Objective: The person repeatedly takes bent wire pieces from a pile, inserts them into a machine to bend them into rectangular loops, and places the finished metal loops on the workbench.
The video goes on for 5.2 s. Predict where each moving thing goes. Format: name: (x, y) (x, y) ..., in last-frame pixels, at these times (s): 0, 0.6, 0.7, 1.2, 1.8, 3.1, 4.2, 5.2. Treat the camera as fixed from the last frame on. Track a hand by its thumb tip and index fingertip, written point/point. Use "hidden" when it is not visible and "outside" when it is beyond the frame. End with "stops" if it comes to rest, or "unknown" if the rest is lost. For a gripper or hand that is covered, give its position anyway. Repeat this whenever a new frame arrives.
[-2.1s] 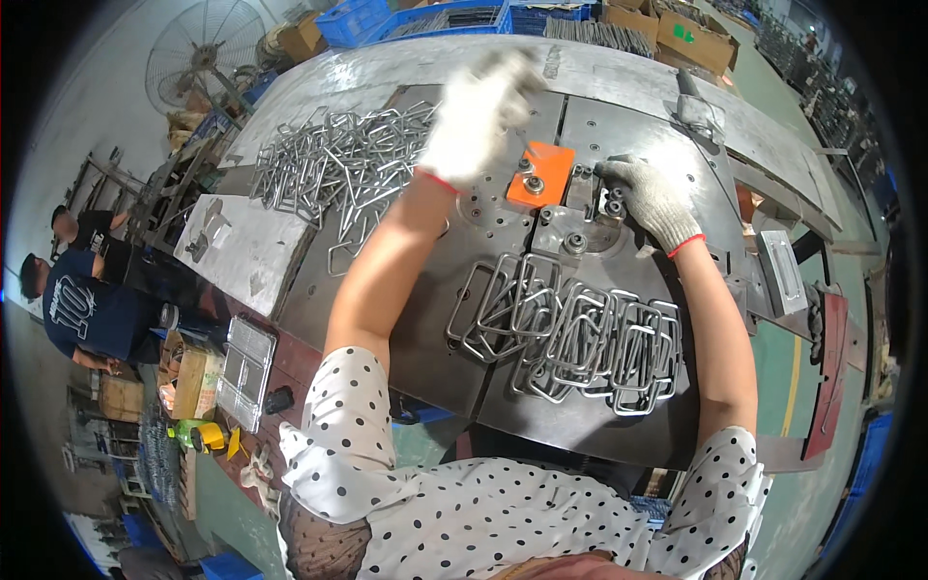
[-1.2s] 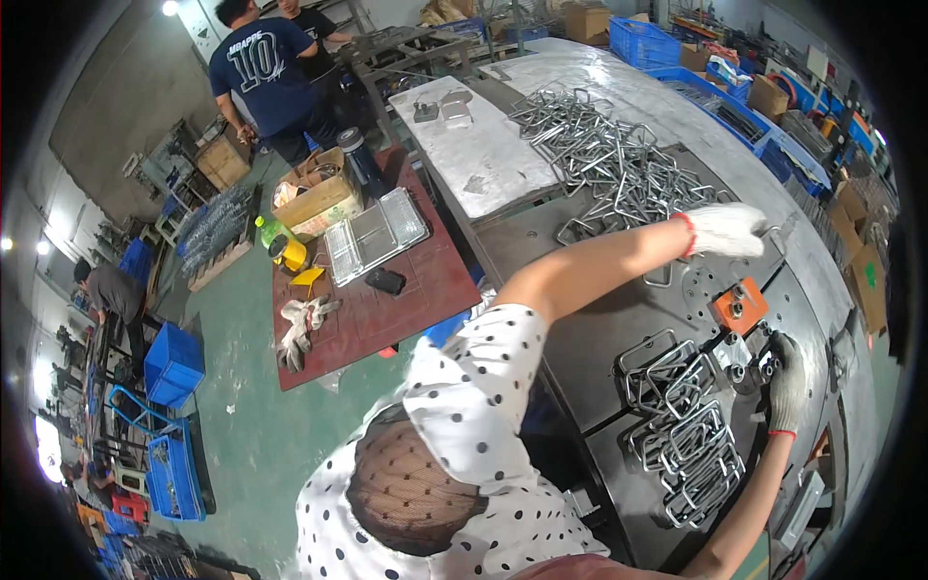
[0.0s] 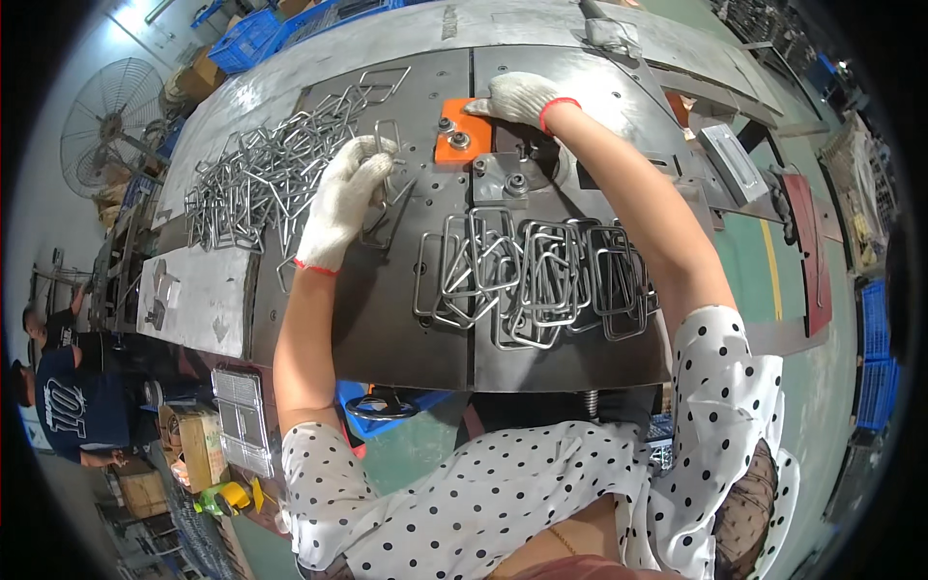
bent steel wire piece: (387, 162) (386, 167) (381, 168) (438, 177) (393, 179) (502, 111) (515, 117) (520, 117)
left hand: (384, 161)/(390, 153) (389, 164)/(395, 155) (379, 170)/(385, 161) (422, 184)/(435, 176) (380, 149)/(395, 140) (495, 79)/(507, 84) (506, 99)/(520, 99) (511, 97)/(524, 97)
right hand: (463, 111)/(497, 109) (465, 99)/(506, 103) (449, 95)/(494, 95) (489, 153)/(486, 118) (493, 85)/(495, 77) (539, 124)/(527, 116) stops

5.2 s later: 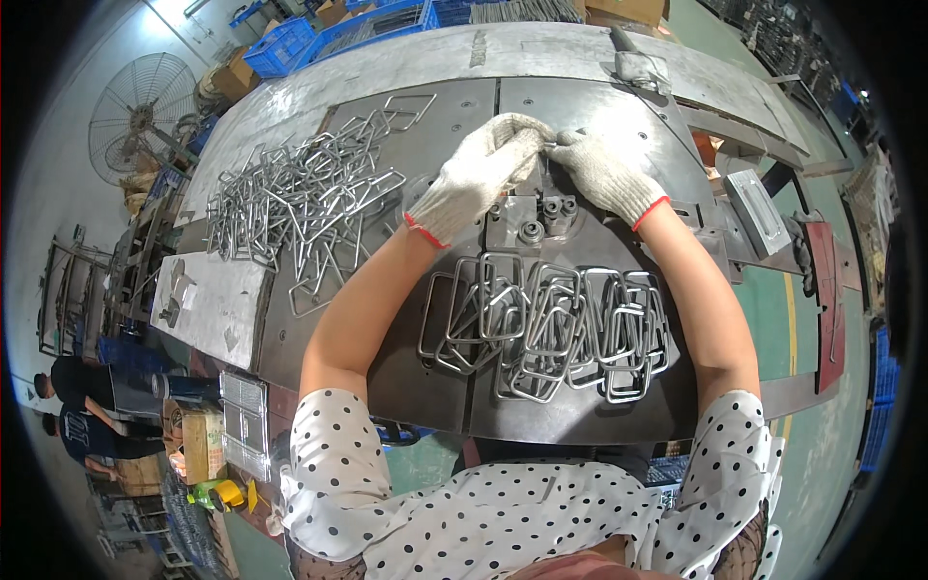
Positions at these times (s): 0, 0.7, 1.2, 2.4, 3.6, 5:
bent steel wire piece: hidden hidden hidden (358, 180) (387, 192) (433, 210)
left hand: (534, 138)/(548, 138) (535, 136)/(549, 137) (539, 138)/(553, 135) (356, 168)/(351, 159) (373, 180)/(377, 169) (426, 177)/(438, 173)
right hand: (567, 163)/(550, 153) (578, 162)/(548, 148) (576, 166)/(548, 146) (576, 161)/(551, 146) (485, 137)/(517, 137) (544, 136)/(541, 126)

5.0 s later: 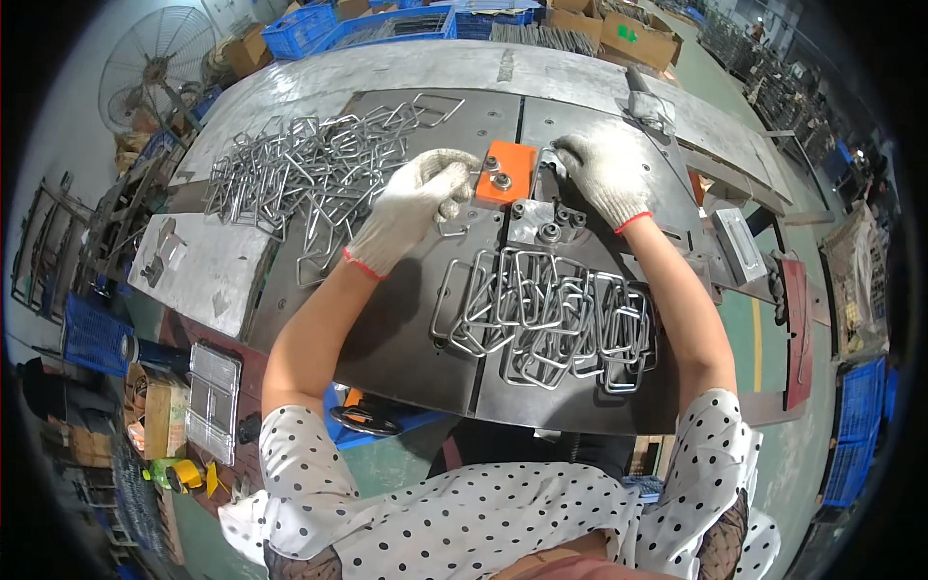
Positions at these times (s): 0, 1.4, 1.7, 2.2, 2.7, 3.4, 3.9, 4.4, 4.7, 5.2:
bent steel wire piece: (461, 200) (551, 168) (552, 168) (552, 169) (554, 171) (559, 176) (557, 177) (437, 131) hidden hidden
bent steel wire piece: hidden hidden hidden hidden hidden hidden hidden hidden (378, 216) (327, 197)
left hand: (462, 169)/(471, 168) (554, 145)/(562, 154) (555, 146)/(562, 154) (556, 147)/(561, 152) (556, 149)/(561, 155) (555, 148)/(560, 154) (558, 147)/(565, 155) (439, 138)/(441, 124) (391, 209)/(390, 198) (330, 147)/(332, 140)
right hand: (563, 154)/(560, 145) (573, 180)/(559, 172) (574, 180)/(558, 170) (572, 180)/(558, 170) (572, 180)/(559, 169) (577, 177)/(560, 165) stops

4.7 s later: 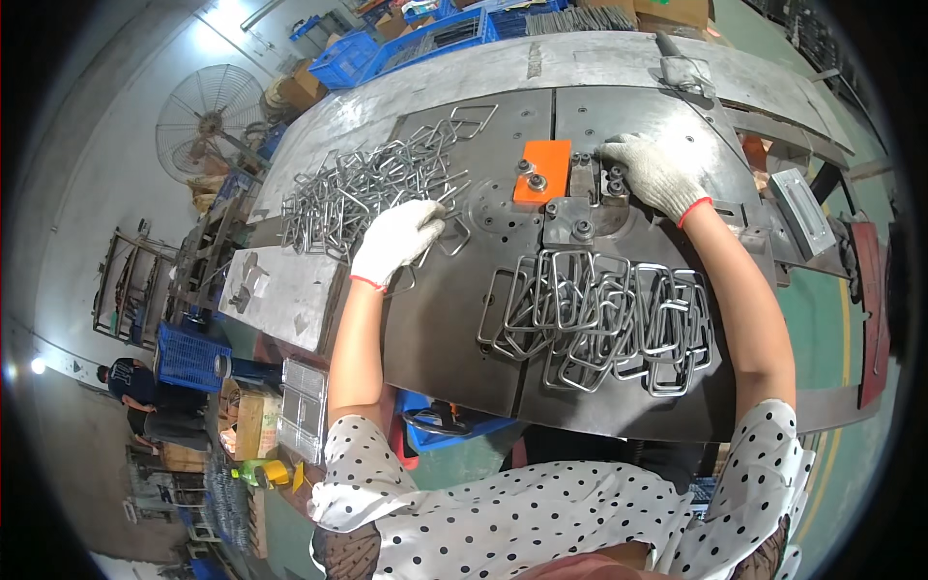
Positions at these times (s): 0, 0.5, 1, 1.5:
bent steel wire piece: (431, 232) (378, 222) (415, 219) (440, 214)
left hand: (441, 224)/(440, 214) (371, 180)/(373, 172) (409, 191)/(415, 180) (437, 196)/(442, 186)
right hand: (622, 164)/(602, 155) (623, 165)/(605, 156) (610, 153)/(601, 142) (554, 150)/(593, 154)

